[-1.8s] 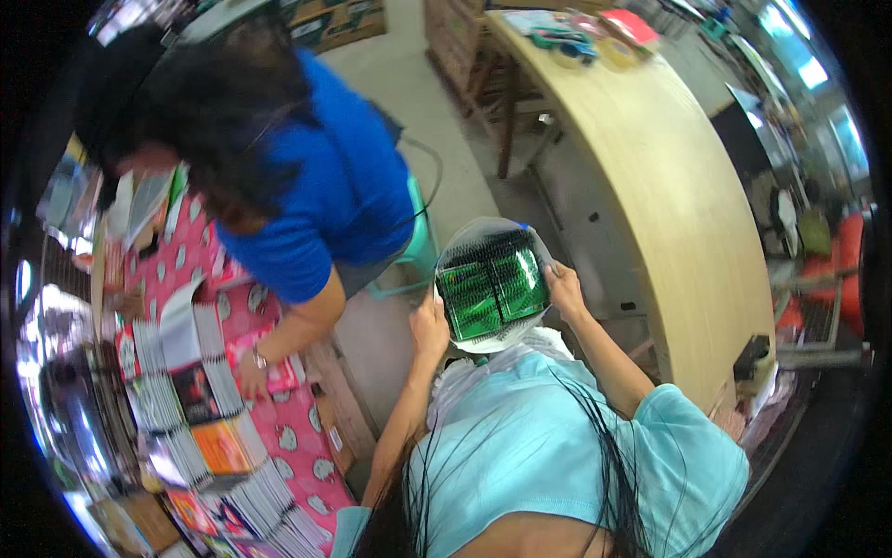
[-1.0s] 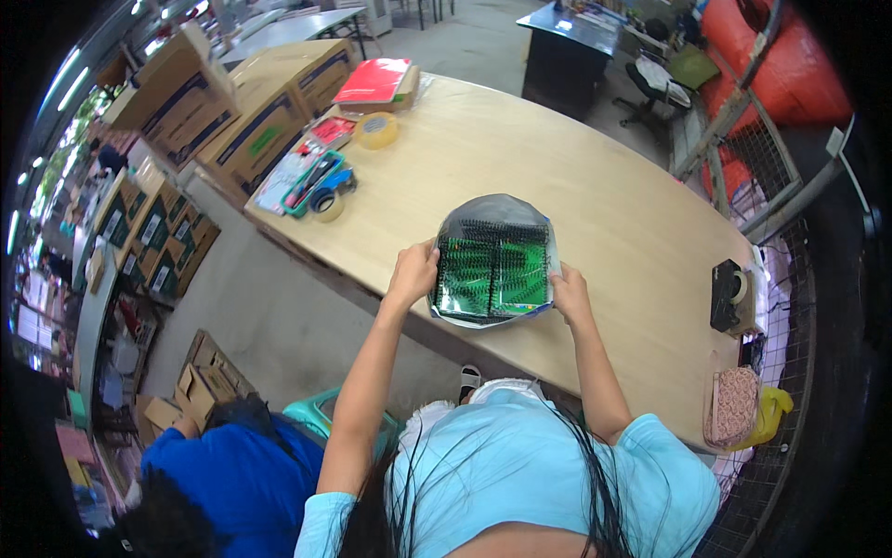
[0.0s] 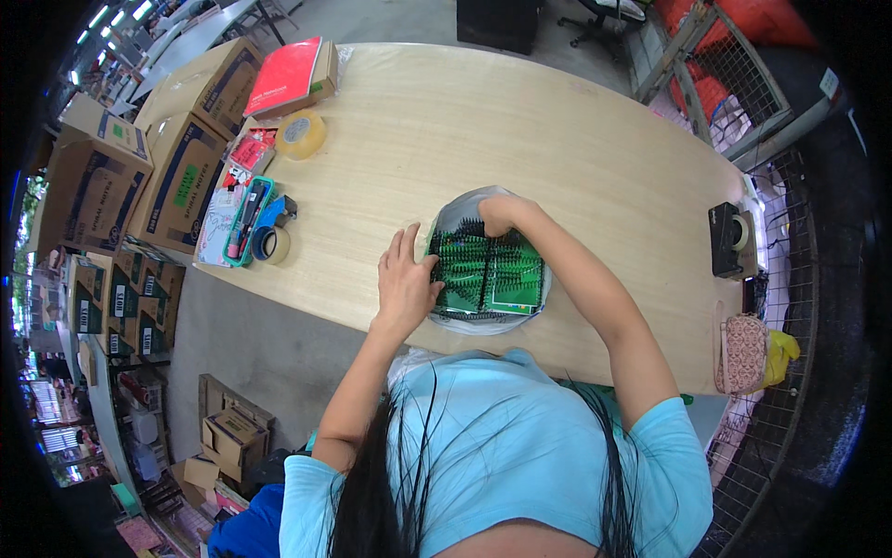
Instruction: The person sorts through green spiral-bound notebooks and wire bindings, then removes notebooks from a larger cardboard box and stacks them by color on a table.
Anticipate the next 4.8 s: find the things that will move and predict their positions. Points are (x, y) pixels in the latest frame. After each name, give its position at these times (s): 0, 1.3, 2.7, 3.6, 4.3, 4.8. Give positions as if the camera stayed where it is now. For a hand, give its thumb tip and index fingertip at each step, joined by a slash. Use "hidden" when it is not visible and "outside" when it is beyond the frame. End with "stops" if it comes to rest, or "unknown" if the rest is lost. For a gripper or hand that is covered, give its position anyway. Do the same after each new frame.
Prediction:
green and blue paper wrapper box: (486, 261) (498, 267) (503, 292) (501, 299) (496, 275) (493, 270)
bunch of black spiral wire bindings: (481, 229) (478, 235) (492, 249) (488, 253) (496, 228) (528, 200)
left hand: (436, 287)/(436, 262) (410, 272)/(406, 244) (427, 235)/(429, 210) (428, 227)/(430, 203) (454, 236)/(443, 198) (436, 220)/(421, 187)
right hand: (492, 229)/(492, 223) (494, 238)/(489, 229) (497, 252)/(498, 247) (491, 249)/(491, 241) (492, 228)/(493, 225) (515, 211)/(510, 197)

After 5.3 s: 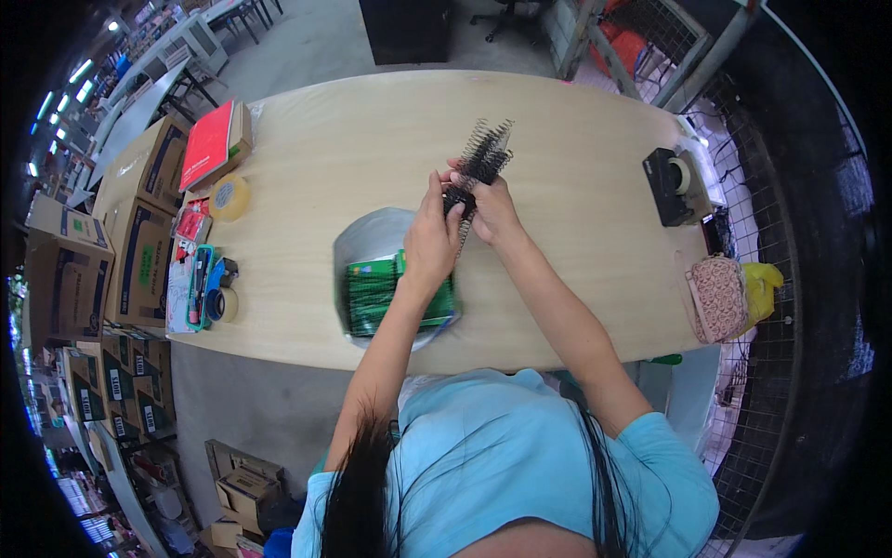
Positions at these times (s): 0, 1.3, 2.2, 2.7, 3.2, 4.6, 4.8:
bunch of black spiral wire bindings: (477, 170) (599, 246) (644, 231) (653, 239) stops
bunch of black spiral wire bindings: (374, 297) (374, 297) (374, 297) (374, 297) (378, 308) (460, 269) (476, 273)
left hand: (462, 210)/(433, 170) (582, 273)/(577, 268) (543, 301)/(538, 292) (449, 328)/(435, 310) (319, 371)/(294, 363) (369, 313)/(365, 305) (442, 264)/(442, 236)
right hand: (455, 177)/(451, 165) (625, 231)/(624, 228) (647, 249)/(652, 220) (519, 258)/(509, 238) (389, 332)/(355, 264) (422, 279)/(418, 258) (451, 286)/(437, 251)

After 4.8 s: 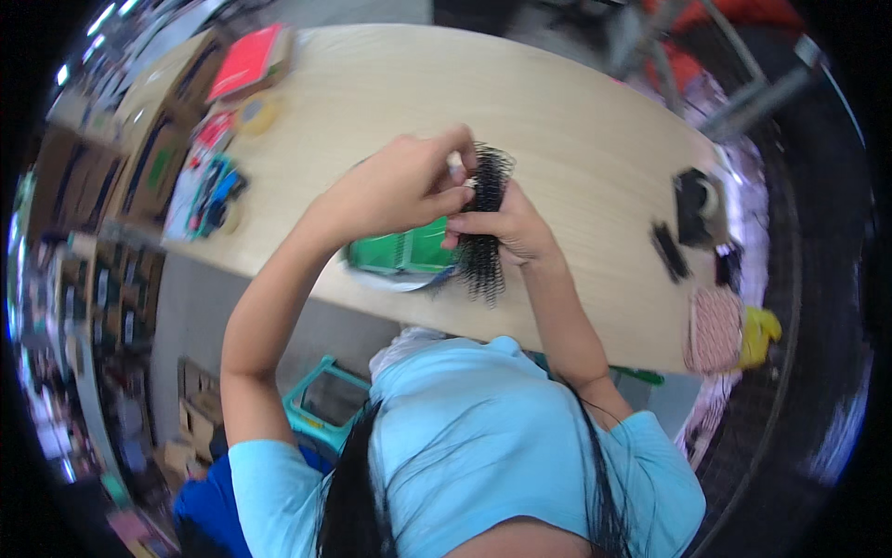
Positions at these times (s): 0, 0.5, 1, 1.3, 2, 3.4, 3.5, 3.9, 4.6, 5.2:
green and blue paper wrapper box: (400, 240) (400, 240) (403, 221) (403, 223) (416, 224) (402, 224) stops
bunch of black spiral wire bindings: (484, 223) (660, 235) (670, 242) stops
stack of green spiral notebooks: (376, 248) (376, 248) (376, 248) (376, 248) (394, 243) (516, 156) (541, 164) (545, 185) (538, 178) (535, 177)
left hand: (453, 201)/(458, 173) (514, 253)/(512, 207) (353, 239)/(326, 222) (324, 267)/(326, 277) (359, 242)/(348, 235) (502, 197)/(478, 109) (526, 199)/(520, 121) (526, 212)/(543, 139) (521, 201)/(543, 125) (508, 184)/(520, 111)
right hand: (457, 225)/(450, 190) (663, 232)/(685, 213) (634, 217)/(649, 203) (392, 225)/(392, 183) (363, 231)/(382, 222) (500, 201)/(548, 122) (521, 198)/(569, 140) (528, 205)/(570, 172) (519, 209)/(572, 169) (518, 200)/(561, 168)

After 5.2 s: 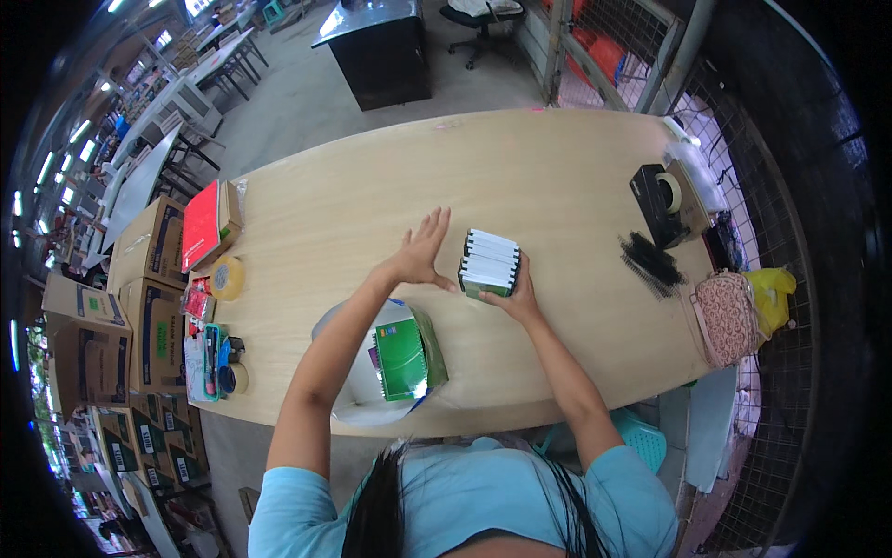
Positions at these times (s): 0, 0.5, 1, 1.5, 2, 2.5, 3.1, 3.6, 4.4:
stack of green spiral notebooks: (489, 264) (491, 273) (510, 284) (514, 283) (514, 280) (496, 266) (369, 233) (365, 172) (380, 174)
left hand: (459, 289)/(448, 208) (486, 286)/(465, 232) (504, 306)/(485, 275) (505, 322)/(491, 281) (494, 317)/(491, 240) (478, 297)/(475, 232) (369, 260)/(349, 215) (354, 182)/(354, 189) (348, 160)/(372, 165)
right hand: (479, 295)/(511, 244) (483, 293)/(505, 252) (497, 313)/(533, 269) (502, 323)/(533, 263) (501, 318)/(532, 265) (475, 293)/(517, 244) (362, 259)/(379, 210) (352, 170)/(371, 174) (368, 148)/(384, 171)

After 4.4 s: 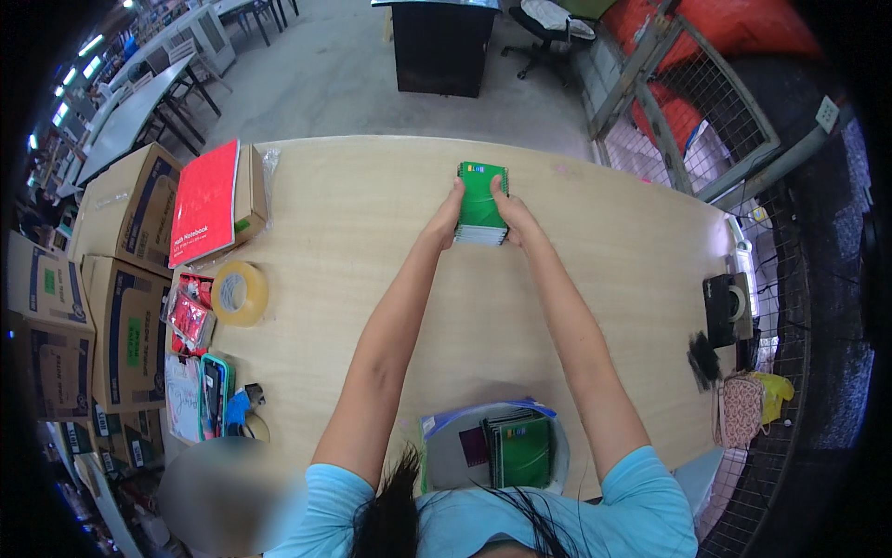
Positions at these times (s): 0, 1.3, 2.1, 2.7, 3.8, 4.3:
stack of green spiral notebooks: (481, 202) (492, 227) stops
stack of green spiral notebooks: (520, 451) (527, 444) (644, 468) (615, 459) (575, 195) (492, 169)
left hand: (456, 177)/(471, 187) (531, 441)/(521, 429) (614, 489)/(621, 436) (588, 472)/(608, 424) (571, 211)/(518, 213) (487, 174)/(465, 195)
right hand: (494, 174)/(486, 200) (573, 408)/(521, 409) (618, 497)/(672, 422) (592, 478)/(637, 427) (597, 175)/(559, 189) (506, 151)/(501, 175)

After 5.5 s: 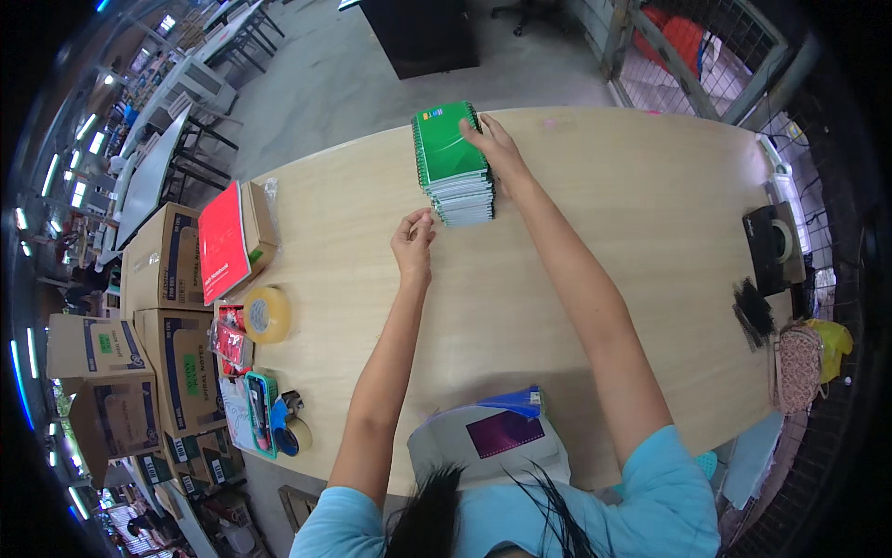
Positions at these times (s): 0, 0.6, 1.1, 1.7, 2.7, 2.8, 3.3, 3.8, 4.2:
stack of green spiral notebooks: (450, 149) (460, 148) (473, 145) (474, 144) (461, 144) (452, 151) stops
left hand: (429, 213)/(430, 209) (439, 208)/(440, 199) (451, 207)/(448, 194) (453, 203)/(450, 193) (414, 147)/(458, 148) (408, 146)/(453, 151) (399, 122)/(442, 129) (399, 179)/(439, 175) (466, 206)/(422, 168)
right hand: (470, 120)/(485, 117) (487, 119)/(471, 137) (482, 130)/(476, 138) (481, 130)/(476, 137) (509, 133)/(474, 148) (514, 129)/(480, 145) (487, 113)/(456, 134) (506, 135)/(467, 152) (505, 95)/(474, 105)

